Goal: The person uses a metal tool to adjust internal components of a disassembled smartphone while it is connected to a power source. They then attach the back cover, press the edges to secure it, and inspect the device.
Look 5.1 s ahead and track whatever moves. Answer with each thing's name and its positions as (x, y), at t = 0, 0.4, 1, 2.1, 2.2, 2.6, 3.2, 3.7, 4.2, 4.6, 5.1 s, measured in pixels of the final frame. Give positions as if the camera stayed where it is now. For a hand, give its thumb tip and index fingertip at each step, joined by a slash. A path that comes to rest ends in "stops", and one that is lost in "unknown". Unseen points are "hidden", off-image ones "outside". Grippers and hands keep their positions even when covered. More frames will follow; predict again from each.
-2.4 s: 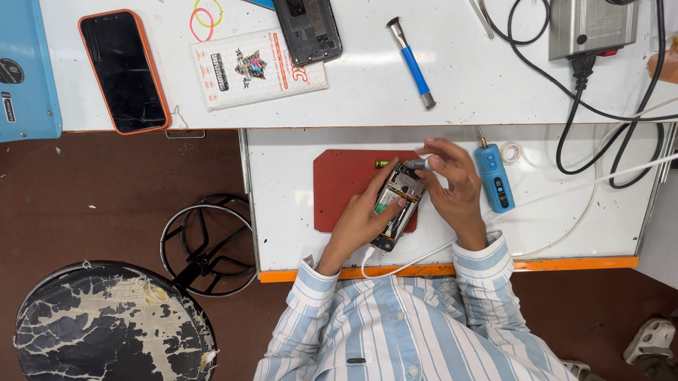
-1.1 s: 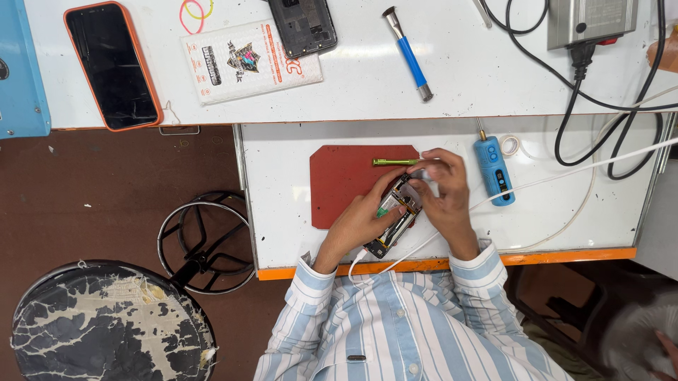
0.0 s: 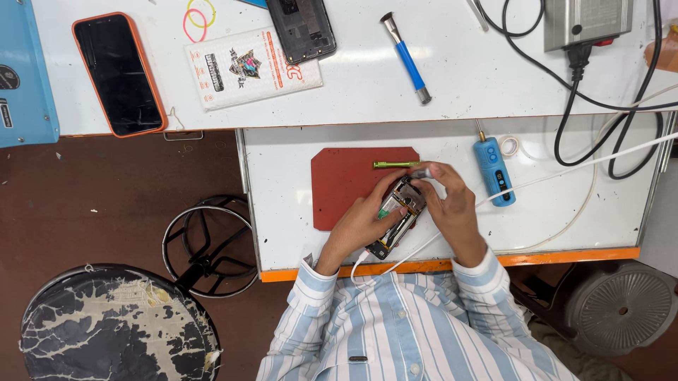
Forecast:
disassembled black smartphone: (394, 217) (394, 217) (399, 205) (383, 185) (384, 185) (368, 215) (362, 213) (390, 214) stops
grey precision screwdriver: (420, 174) (418, 173) (451, 36) (478, 49) stops
left hand: (405, 211)/(399, 170) (404, 211)/(399, 171) (393, 195)/(398, 175) (344, 170)/(396, 134) (365, 175)/(400, 144) (352, 220)/(372, 196) (339, 218)/(364, 194) (388, 208)/(396, 202) (400, 205)/(403, 201) (401, 200)/(404, 202) (402, 198)/(405, 201)
right hand: (421, 181)/(433, 167) (420, 182)/(431, 166) (455, 61)/(458, 22) (411, 217)/(418, 197) (411, 217)/(416, 199) (392, 252)/(408, 236) (388, 265)/(416, 235) (425, 234)/(425, 214) (417, 219)/(414, 209) (416, 215)/(412, 209) (413, 213)/(410, 208)

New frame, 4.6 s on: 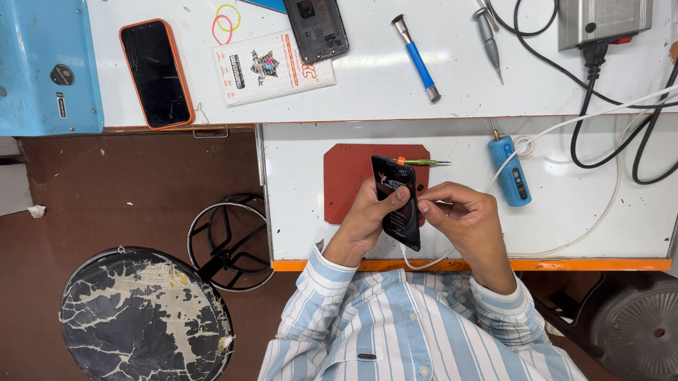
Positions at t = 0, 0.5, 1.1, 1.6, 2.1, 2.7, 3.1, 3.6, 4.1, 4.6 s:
disassembled black smartphone: (396, 203) (396, 203) (396, 201) (395, 199) (401, 196) (403, 194) (398, 181) (406, 179) (395, 175) (342, 192)
left hand: (405, 191)/(409, 194) (406, 189)/(410, 193) (406, 189)/(410, 192) (406, 182)/(409, 188) (415, 180)/(415, 185) (416, 177)/(418, 183) (370, 155)/(411, 158) (371, 151)/(414, 153) (365, 174)/(382, 140) (301, 179)/(347, 148)
right hand: (420, 207)/(417, 201) (418, 206)/(415, 200) (419, 205)/(416, 199) (419, 197)/(417, 192) (429, 190)/(425, 186) (431, 187)/(426, 183) (418, 196)/(418, 169) (422, 200)/(429, 168) (406, 210)/(413, 177) (318, 82)/(330, 49)

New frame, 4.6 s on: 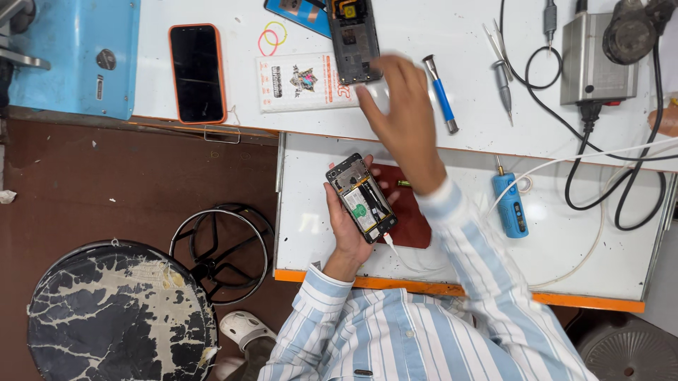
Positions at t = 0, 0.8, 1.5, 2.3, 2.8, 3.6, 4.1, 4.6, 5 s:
disassembled black smartphone: (361, 198) (384, 178) (417, 171) (423, 160) (429, 158) stops
black phone back cover: (354, 36) (433, 121) (455, 171) (454, 176) (464, 177) (462, 179) (467, 177) (458, 177) (461, 172)
left hand: (324, 181)/(369, 158) (345, 164)/(387, 138) (433, 171)/(412, 143) (440, 165)/(420, 141) (447, 170)/(426, 145) (445, 166)/(424, 144) stops
right hand: (361, 92)/(377, 65) (443, 147)/(434, 105) (454, 204)/(451, 151) (442, 203)/(449, 156) (454, 207)/(457, 159) (447, 208)/(458, 159) (451, 207)/(467, 157) (439, 205)/(470, 154) (438, 200)/(473, 151)

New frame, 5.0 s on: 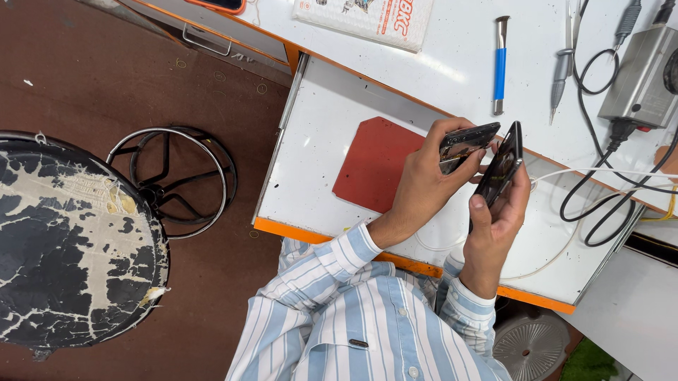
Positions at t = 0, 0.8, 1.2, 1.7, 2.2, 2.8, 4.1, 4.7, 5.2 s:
right hand: (472, 193)/(510, 151) (472, 191)/(512, 145) (477, 189)/(513, 147) (474, 188)/(506, 151) (475, 194)/(502, 154) (475, 196)/(494, 159) stops

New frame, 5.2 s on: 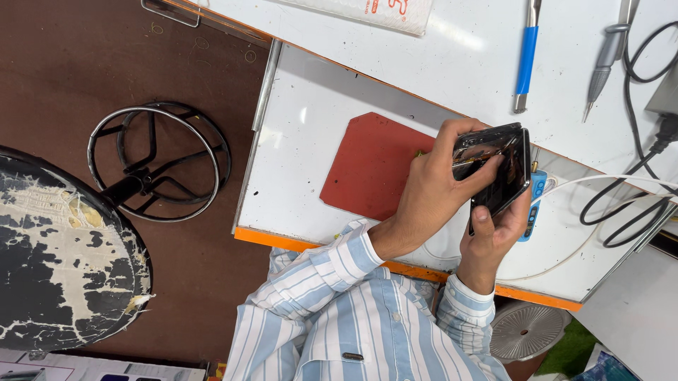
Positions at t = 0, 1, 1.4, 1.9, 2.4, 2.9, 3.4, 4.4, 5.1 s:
disassembled black smartphone: (482, 151) (480, 149) (477, 149) (468, 150) (465, 144) (463, 160) (441, 162) (425, 155) (415, 154)
black phone back cover: (504, 177) (506, 179) (503, 179) (497, 181) (476, 165) (465, 166) (441, 162) (421, 159) (411, 157)
white charging cable: (561, 185) (561, 185) (561, 185) (561, 185) (561, 185) (561, 185) (561, 185) (557, 228) (555, 235)
left hand: (494, 163)/(481, 131) (494, 158)/(483, 130) (491, 156)/(479, 129) (485, 160)/(473, 128) (455, 146)/(477, 125) (450, 144)/(477, 130) (424, 121)/(458, 119) (401, 123)/(422, 145) (388, 131)/(397, 117)
right hand: (481, 208)/(512, 159) (484, 209)/(511, 165) (482, 206)/(509, 162) (474, 205)/(508, 167) (435, 185)/(496, 154) (422, 178)/(476, 155) (446, 206)/(444, 188) (437, 228)/(458, 214) (438, 220)/(457, 210)

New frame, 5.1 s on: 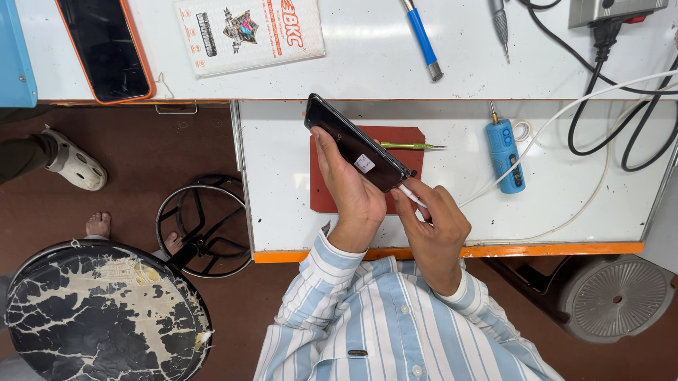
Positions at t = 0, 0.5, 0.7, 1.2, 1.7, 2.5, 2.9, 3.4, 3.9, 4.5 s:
disassembled black smartphone: (357, 144) (355, 143) (354, 142) (356, 143) (351, 141) (357, 167) (368, 160) (397, 191) (392, 201) (391, 205)
black phone back cover: (354, 147) (352, 147) (351, 146) (353, 145) (349, 143) (355, 171) (366, 163) (397, 193) (392, 203) (391, 208)
white charging cable: (506, 173) (503, 175) (501, 174) (501, 172) (502, 172) (533, 181) stops
left hand: (316, 133)/(334, 119) (312, 133)/(331, 118) (311, 133)/(329, 117) (315, 132)/(331, 116) (310, 130)/(326, 115) (306, 158)/(345, 152) (327, 163)/(359, 145) (380, 195)/(392, 181) (368, 207)/(385, 195) (367, 207)/(385, 199)
right hand: (396, 194)/(407, 180) (395, 197)/(407, 183) (395, 195)/(404, 180) (396, 195)/(405, 181) (398, 197)/(409, 182) (398, 196)/(408, 172) (416, 181)/(420, 164) (419, 200)/(414, 175) (411, 204)/(408, 193) (408, 212)/(408, 199)

